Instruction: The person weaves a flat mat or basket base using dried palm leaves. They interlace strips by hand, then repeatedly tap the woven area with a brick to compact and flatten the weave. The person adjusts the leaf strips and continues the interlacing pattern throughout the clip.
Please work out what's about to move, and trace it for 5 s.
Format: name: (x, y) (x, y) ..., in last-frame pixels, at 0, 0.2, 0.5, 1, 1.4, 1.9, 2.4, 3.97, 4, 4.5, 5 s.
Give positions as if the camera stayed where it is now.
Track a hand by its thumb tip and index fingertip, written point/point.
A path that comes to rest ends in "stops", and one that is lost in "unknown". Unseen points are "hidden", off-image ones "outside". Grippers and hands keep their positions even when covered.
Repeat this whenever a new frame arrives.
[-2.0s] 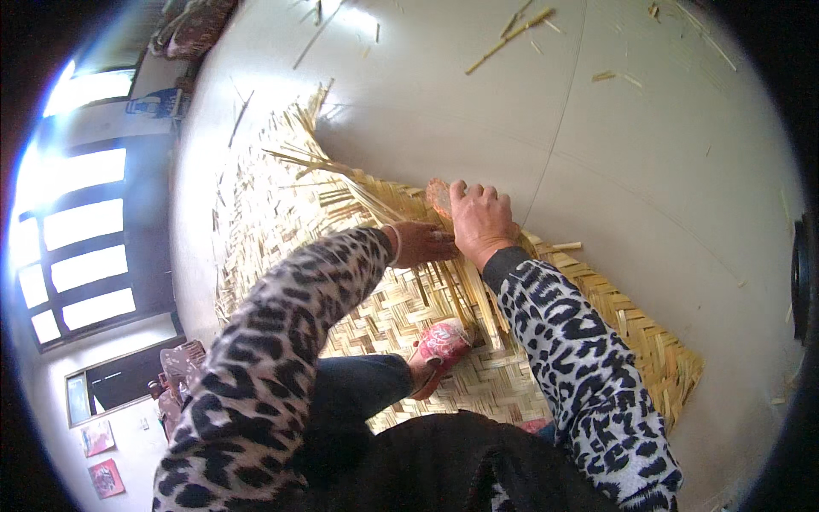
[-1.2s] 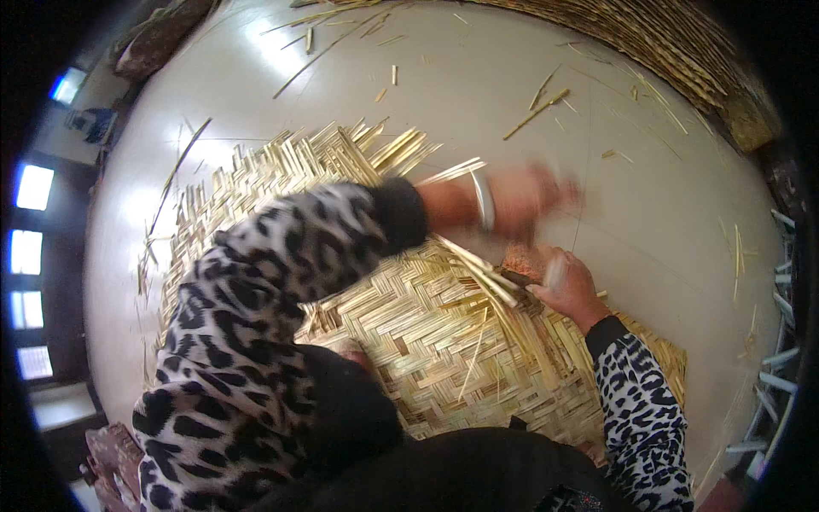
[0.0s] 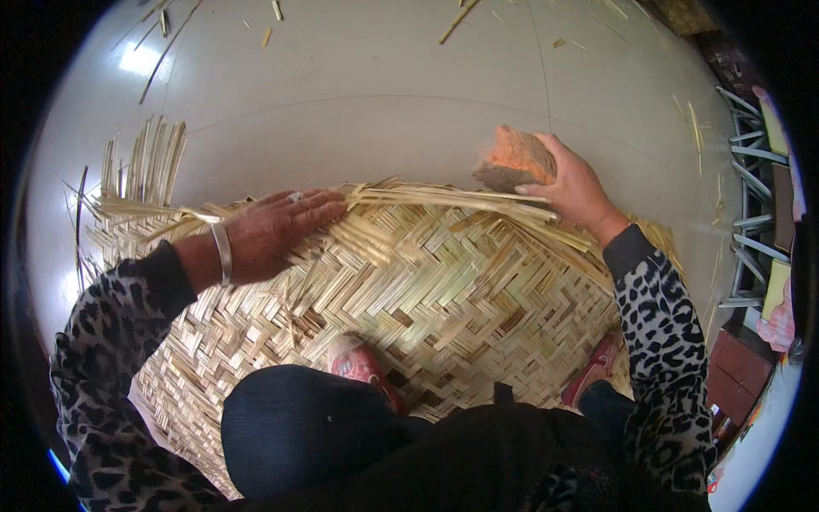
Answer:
orange-red brick: (516, 161) (473, 180) (443, 228) (443, 235) (474, 145) (454, 153) (370, 197) (384, 158) (385, 157) (396, 150) (352, 145)
woven palm leaf mat: (384, 307) (379, 309) (379, 311) (386, 314) (387, 311) (375, 312) (360, 316) (279, 292) (279, 292) (253, 272) (302, 319)
left hand: (312, 245)/(345, 202) (321, 283)/(349, 233) (323, 286)/(348, 255) (327, 282)/(356, 254) (333, 279)/(357, 253) (334, 283)/(362, 256) (338, 293)/(366, 265) (162, 132)/(108, 110) (167, 117)/(117, 97) (204, 149)/(201, 143) (226, 258)/(250, 198)
right hand: (522, 189)/(529, 138) (487, 208)/(489, 153) (461, 247)/(448, 199) (462, 256)/(447, 212) (491, 187)/(493, 106) (467, 181)/(467, 117) (392, 217)/(372, 167) (400, 180)/(402, 132) (400, 180)/(402, 130) (412, 173)/(410, 116) (345, 161)/(366, 113)

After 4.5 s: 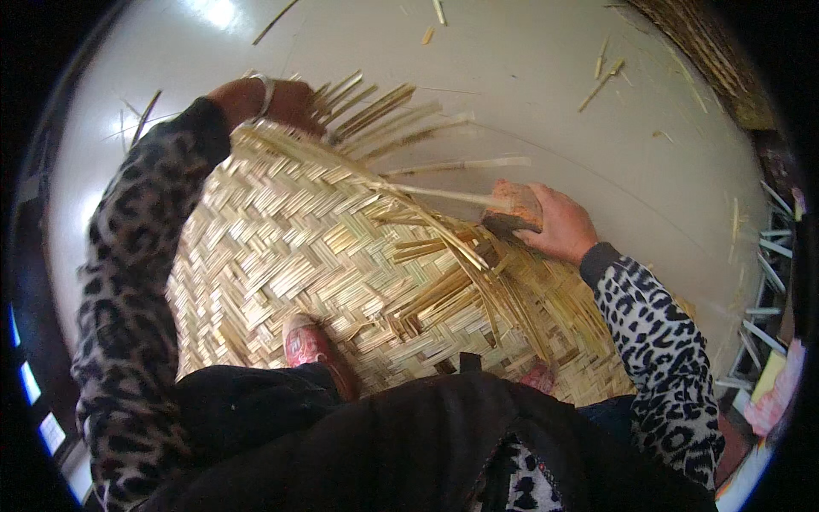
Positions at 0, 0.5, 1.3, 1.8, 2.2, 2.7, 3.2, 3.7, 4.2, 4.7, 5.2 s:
orange-red brick: (514, 209) (488, 191) (483, 137) (446, 155) (386, 183) (323, 171) (325, 157) (324, 150) (250, 178) (206, 153) (215, 169)
woven palm leaf mat: (358, 275) (384, 321) (392, 322) (382, 315) (372, 311) (347, 305) (207, 268) (258, 283) (286, 306) (292, 298) (292, 301)
left hand: (332, 140)/(315, 125) (344, 260)/(382, 210) (341, 271)/(375, 246) (344, 270)/(378, 244) (350, 273)/(382, 246) (357, 267)/(384, 245) (237, 65)/(223, 8) (223, 177)/(239, 152) (225, 272)/(243, 216) (235, 256)/(253, 213) (238, 259)/(254, 213)
right hand: (523, 232)/(533, 185) (487, 214)/(504, 171) (496, 201)/(510, 131) (466, 201)/(477, 143) (411, 214)/(410, 163) (366, 199)/(359, 149) (367, 183)/(368, 130) (366, 176)/(369, 123) (311, 207)/(307, 145) (279, 182)/(278, 106) (286, 190)/(266, 126)

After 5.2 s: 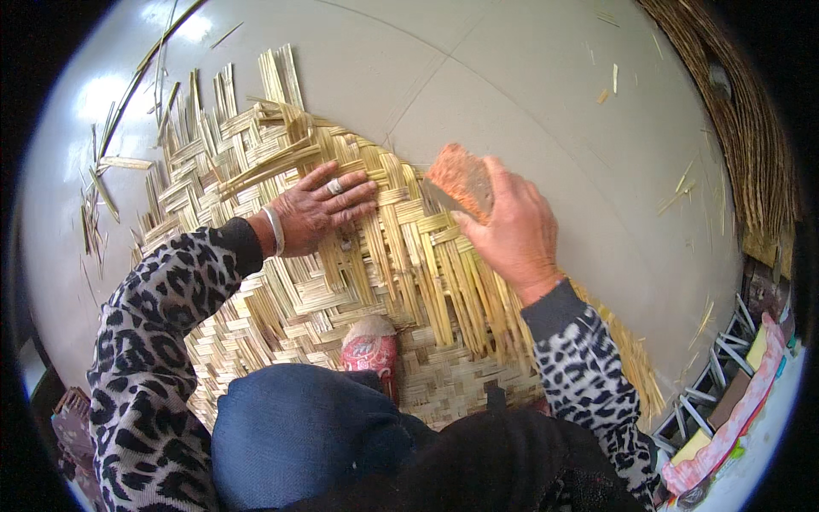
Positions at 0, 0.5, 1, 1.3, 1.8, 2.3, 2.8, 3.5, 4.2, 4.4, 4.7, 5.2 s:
orange-red brick: (463, 184) (383, 131) (392, 122) (425, 60) (445, 55) (420, 63) (389, 53) stops
woven palm leaf mat: (352, 288) (337, 281) (315, 264) (335, 278) (348, 256) (322, 275) (286, 247) (249, 241) (246, 243) (240, 246) (238, 246) (221, 245)
left hand: (328, 232)/(376, 200) (333, 247)/(379, 207) (340, 247)/(379, 206) (339, 231)/(381, 202) (325, 230)/(359, 190) (310, 205)/(332, 166) (316, 173)/(322, 152) (306, 214)/(314, 159) (307, 160)/(293, 115) (302, 163)/(296, 131) (285, 172)/(279, 139) (252, 154)/(229, 120)
right hand: (458, 216)/(484, 156) (406, 187)/(416, 124) (408, 174)/(430, 111) (441, 92)/(468, 44) (451, 93)/(460, 31) (434, 100)/(441, 38) (390, 115)/(396, 74) (285, 45)/(263, 82) (272, 52)/(256, 86) (236, 97)/(255, 96) (228, 158)/(240, 114) (246, 162)/(234, 122)

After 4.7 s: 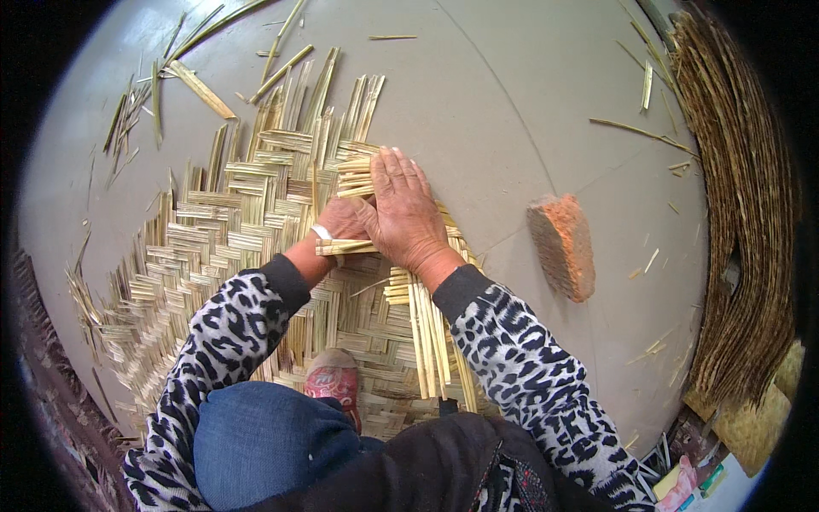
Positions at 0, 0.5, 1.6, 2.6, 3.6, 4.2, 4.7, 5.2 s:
orange-red brick: (562, 246) (562, 246) (562, 246) (459, 206) (401, 155) (497, 148) (512, 171) (512, 171)
woven palm leaf mat: (320, 282) (314, 283) (310, 296) (296, 299) hidden (283, 303) (281, 304) (282, 292)
left hand: (385, 228)/(391, 192) (384, 213)/(368, 155) (377, 200)/(359, 153) (371, 196)/(359, 149) unknown
right hand: (355, 199)/(379, 154) (363, 207)/(369, 158) (387, 290)/(411, 235) (453, 246)/(497, 175) (406, 195)/(431, 112) (468, 158)/(510, 104) (344, 209)/(374, 150) (355, 188)/(380, 147)

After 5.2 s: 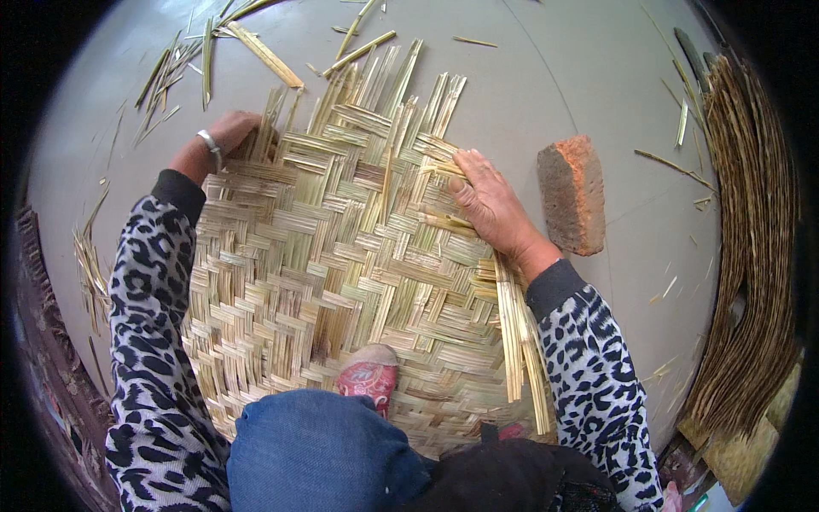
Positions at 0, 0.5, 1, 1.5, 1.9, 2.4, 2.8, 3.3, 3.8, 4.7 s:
orange-red brick: (572, 195) (572, 195) (572, 195) (572, 195) (572, 195) (572, 195) (572, 176) (431, 161) (409, 180) (560, 170)
woven palm leaf mat: (346, 275) (339, 273) (351, 271) (350, 293) (348, 301) (350, 308) (347, 309) (339, 312) (342, 311) (352, 313)
left hand: (266, 118)/(268, 133) (329, 164)/(349, 140) (376, 127)/(394, 142) (456, 135)/(461, 141) (485, 231)/(487, 174) (489, 251)/(489, 192) (491, 253)/(499, 203) (489, 241)/(494, 224) (490, 247)/(489, 230) (487, 238)/(494, 179)
right hand: (448, 186)/(460, 155) (432, 200)/(455, 163) (418, 208)/(445, 164) (421, 217)/(433, 177) (423, 310)/(415, 282) (493, 291)/(501, 242) (561, 181)/(599, 139) (465, 176)/(429, 134) (444, 184)/(408, 146) (559, 189)/(582, 144)

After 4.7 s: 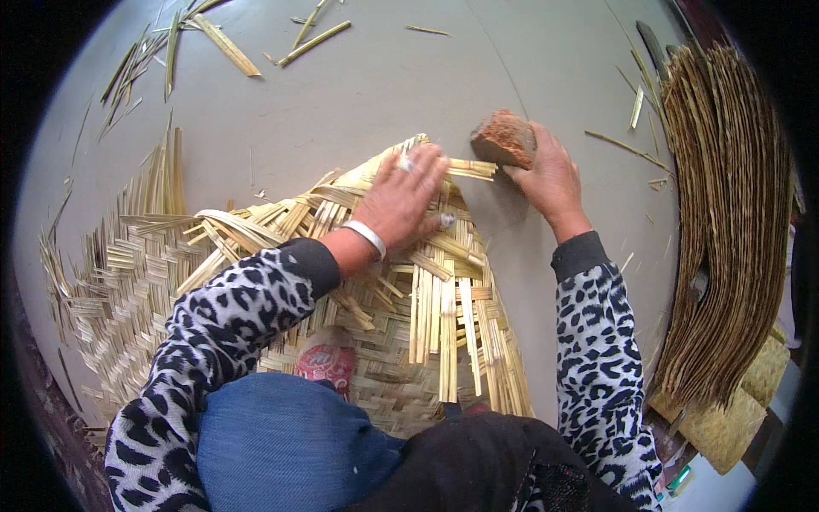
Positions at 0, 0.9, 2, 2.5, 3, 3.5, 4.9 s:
orange-red brick: (505, 143) (535, 182) stops
left hand: (438, 216)/(442, 158) (397, 175)/(421, 142) (407, 171)/(417, 159) (405, 172)/(419, 158) (403, 170)/(418, 158) (398, 174)/(421, 165) (385, 200)/(394, 164)
right hand: (508, 166)/(529, 122) (388, 232)/(410, 183) (439, 200)/(439, 191) (409, 209)/(426, 188) (446, 185)/(448, 184) (472, 165)/(463, 178) (404, 227)/(430, 182)

